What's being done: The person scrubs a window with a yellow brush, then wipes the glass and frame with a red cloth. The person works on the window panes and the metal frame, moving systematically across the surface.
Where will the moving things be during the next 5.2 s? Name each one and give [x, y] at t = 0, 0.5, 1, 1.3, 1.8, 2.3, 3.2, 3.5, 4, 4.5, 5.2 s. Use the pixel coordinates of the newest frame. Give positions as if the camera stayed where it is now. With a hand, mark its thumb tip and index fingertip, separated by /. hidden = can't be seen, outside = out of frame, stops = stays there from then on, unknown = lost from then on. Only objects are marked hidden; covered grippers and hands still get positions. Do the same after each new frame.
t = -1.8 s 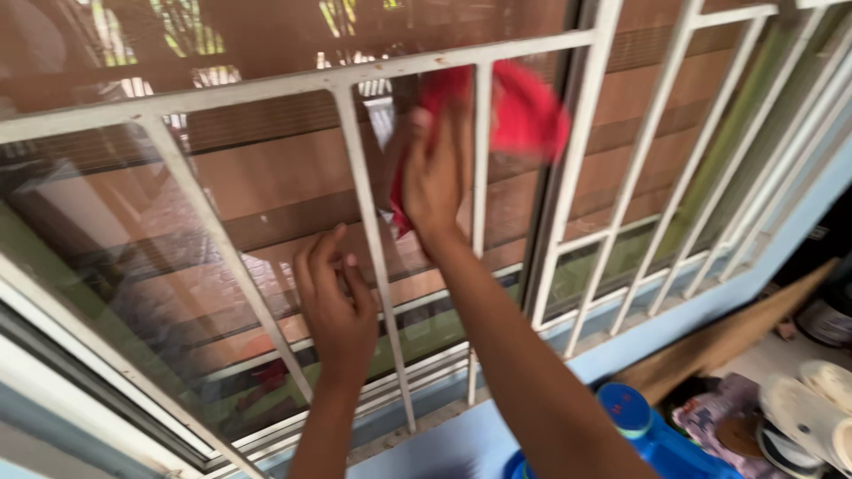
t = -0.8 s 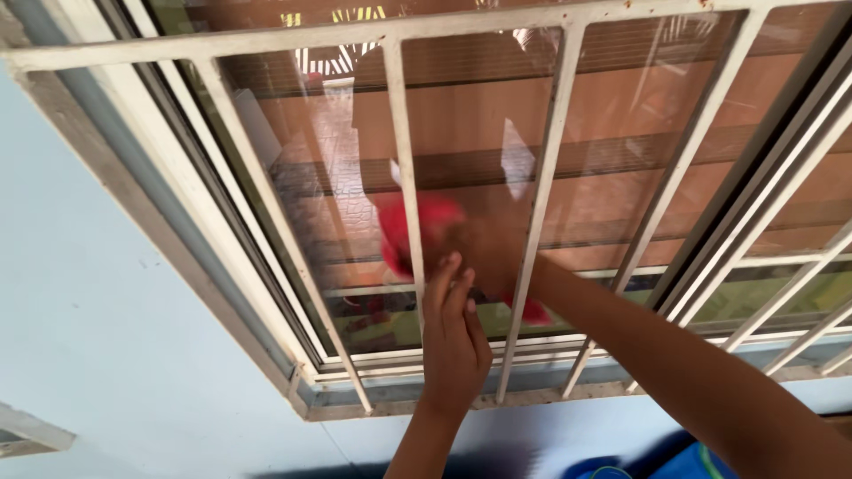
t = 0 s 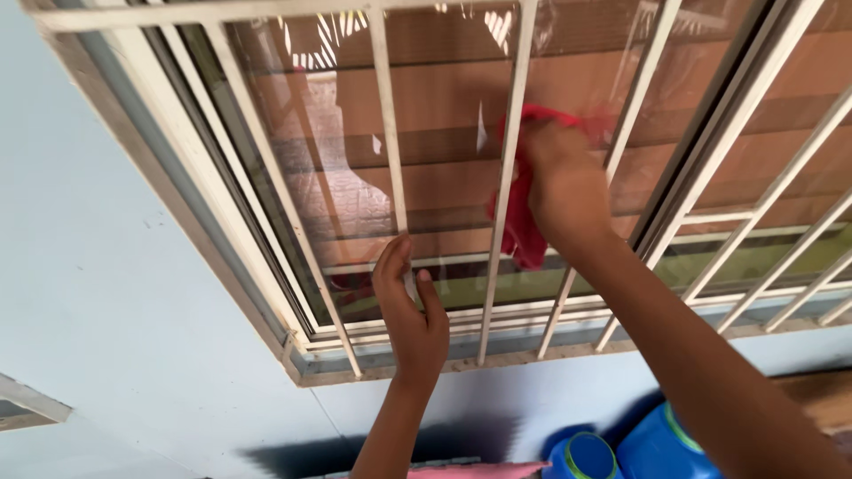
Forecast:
red cloth: [530, 180] [478, 147] [337, 224] [338, 222] [335, 228] [363, 176] [394, 248] [453, 218] [622, 167] [559, 287] [553, 269]
left hand: [423, 271]/[409, 240] [381, 243]/[370, 210] [353, 271]/[345, 243] [348, 279]/[335, 252] [319, 282]/[297, 268] [350, 307]/[337, 286] [387, 328]/[376, 307] [439, 310]/[428, 288] [513, 265]/[513, 236] [489, 276]/[488, 257] [515, 312]/[486, 284]
right hand: [539, 167]/[524, 145] [476, 124]/[484, 68] [354, 252]/[353, 247] [353, 234]/[353, 222] [352, 235]/[325, 224] [405, 168]/[383, 161] [431, 257]/[424, 247] [445, 255]/[437, 231] [595, 147]/[620, 104] [543, 278]/[566, 276] [537, 290]/[529, 265]

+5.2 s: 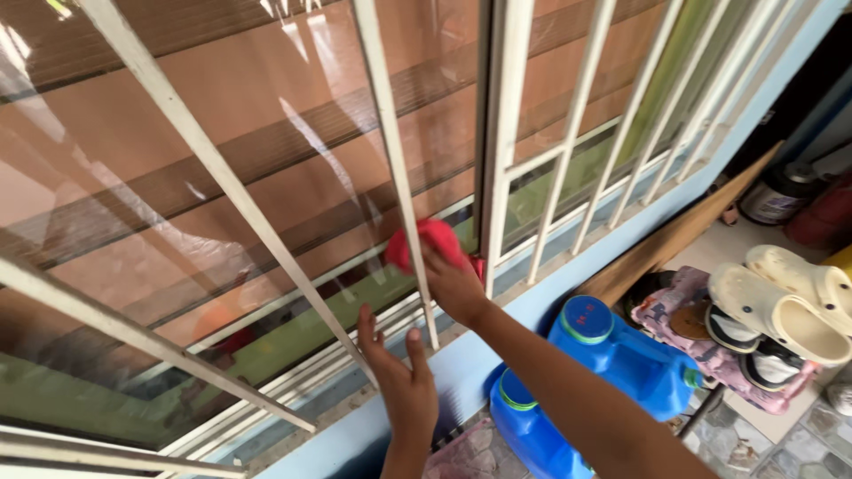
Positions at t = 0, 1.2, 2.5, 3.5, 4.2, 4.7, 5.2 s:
red cloth: [431, 249] [741, 195] [688, 90] outside hidden hidden hidden
left hand: [414, 328]/[365, 307] [748, 146]/[711, 131] outside outside unknown
right hand: [424, 280]/[404, 256] [779, 152]/[807, 137] [684, 47]/[693, 51] outside unknown

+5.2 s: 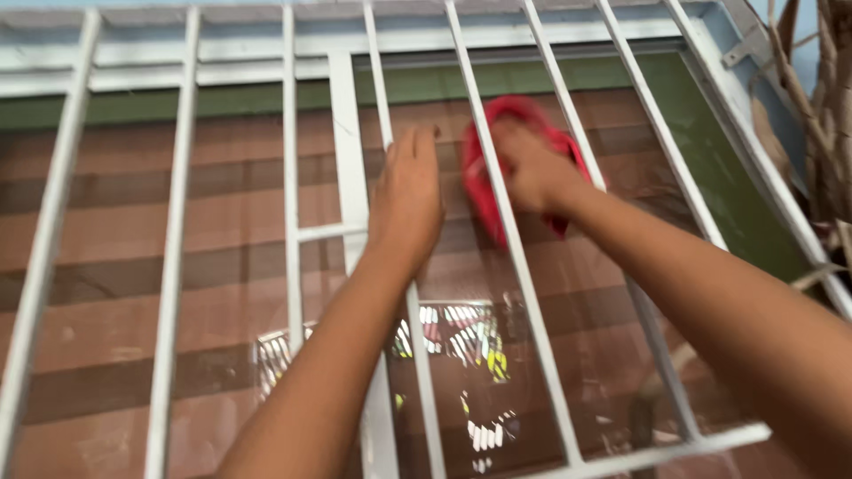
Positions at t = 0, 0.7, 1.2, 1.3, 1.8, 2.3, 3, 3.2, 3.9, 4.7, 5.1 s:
red cloth: [516, 162] [484, 282] [560, 189] [566, 236] [660, 191] [614, 169] [699, 177] [626, 171] [650, 242] [687, 312] outside
left hand: [423, 187]/[436, 133] [428, 158]/[435, 129] [466, 171]/[464, 142] [486, 175]/[481, 141] [534, 206]/[529, 165] [543, 209]/[534, 175] [559, 209]/[546, 169] [563, 194]/[548, 167] [551, 192]/[542, 150] [427, 319]/[428, 266] [372, 423]/[363, 369]
right hand: [484, 177]/[481, 142] [484, 354]/[440, 320] [502, 192]/[517, 146] [518, 228]/[523, 193] [629, 156]/[646, 123] [586, 160]/[599, 134] [616, 144]/[655, 127] [581, 176]/[599, 150] [597, 262]/[603, 217] [691, 272]/[700, 248] outside

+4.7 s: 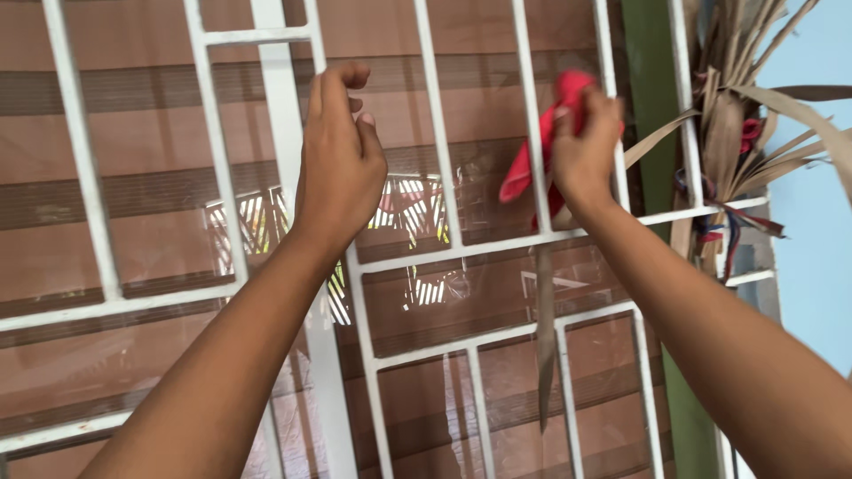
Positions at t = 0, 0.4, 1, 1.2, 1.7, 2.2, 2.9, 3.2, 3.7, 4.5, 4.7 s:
red cloth: [552, 144] [458, 291] [404, 273] [429, 275] [503, 299] [717, 306] [641, 232] [598, 276] [644, 277] [536, 305] [508, 393]
left hand: [361, 122]/[362, 79] [322, 185]/[315, 149] [330, 266]/[315, 237] [349, 277]/[337, 251] [456, 277]/[459, 250] [576, 293]/[556, 263] [533, 296]/[526, 259] [531, 302]/[531, 271] [551, 350]/[555, 320] [473, 422]/[463, 400] [468, 429]/[454, 410]
right hand: [562, 113]/[573, 94] [433, 310]/[425, 277] [382, 325]/[360, 290] [400, 331]/[376, 287] [450, 329]/[430, 303] [681, 267]/[708, 247] [601, 218]/[629, 190] [559, 292]/[572, 257] [653, 266]/[682, 246] [507, 309]/[538, 275] [487, 407]/[492, 371]

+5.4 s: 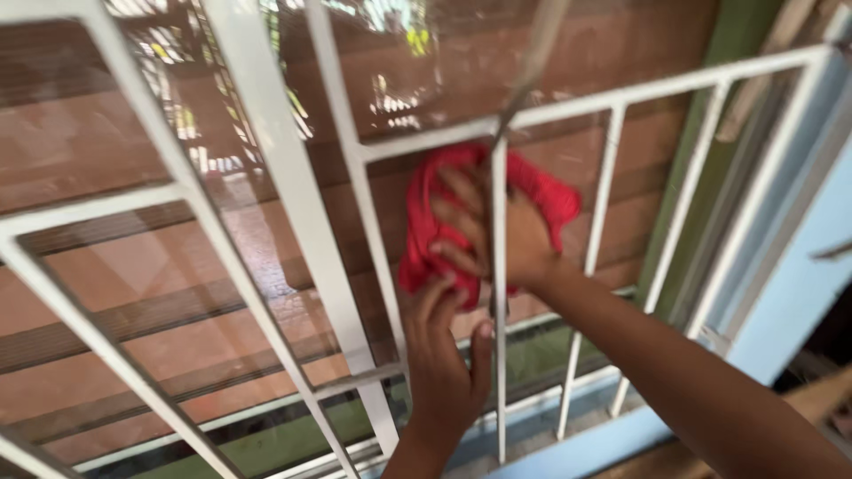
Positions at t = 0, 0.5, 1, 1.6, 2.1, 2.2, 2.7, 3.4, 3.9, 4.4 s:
red cloth: [477, 216] [507, 163] [568, 308] [580, 312] [520, 364] [575, 367] [744, 165] [717, 209] [631, 347] [665, 265]
left hand: [484, 323]/[458, 291] [509, 297]/[469, 252] [490, 282]/[464, 237] [508, 323]/[483, 282] [686, 328]/[664, 292] [705, 322]/[682, 285] [626, 252]/[621, 221] [594, 268]/[610, 245] [588, 307]/[595, 277] [586, 316]/[590, 280]
right hand: [446, 252]/[444, 209] [496, 171]/[526, 118] [548, 273]/[550, 266] [565, 284]/[615, 277] [569, 349]/[572, 333] [625, 343]/[626, 330] [740, 157]/[733, 117] [660, 229]/[684, 195] [646, 315]/[668, 314] [706, 240]/[702, 221]

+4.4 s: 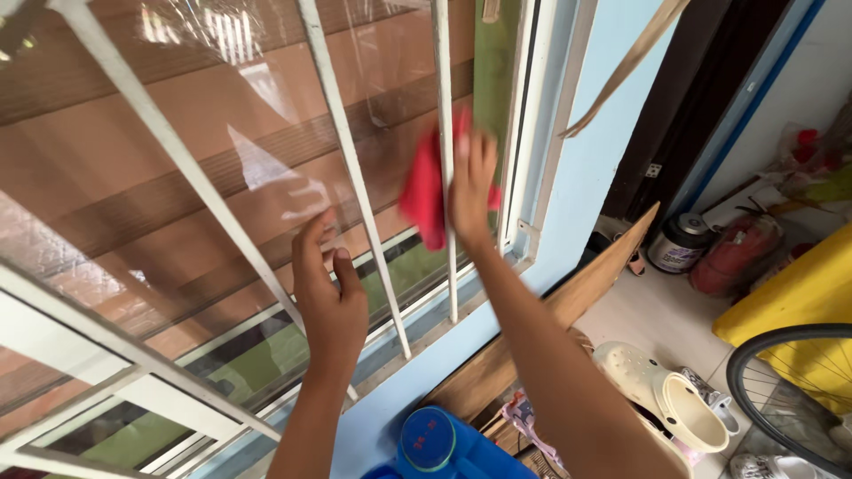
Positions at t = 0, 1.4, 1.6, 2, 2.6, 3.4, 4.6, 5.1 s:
red cloth: [439, 180] [345, 277] [287, 139] [300, 283] [298, 250] [4, 215] [129, 403] [174, 370]
left hand: [338, 252]/[329, 211] [287, 334]/[272, 304] [219, 316]/[185, 298] [176, 353]/[143, 328] [230, 352]/[200, 319] [27, 440]/outside [56, 464]/[18, 455] [54, 445]/[38, 426]
right hand: [464, 148]/[469, 129] [359, 266]/[353, 240] [295, 176]/[280, 145] [283, 306]/[247, 281] [310, 289]/[277, 266] [39, 211]/outside [144, 423]/[124, 369] [165, 405]/[170, 364]

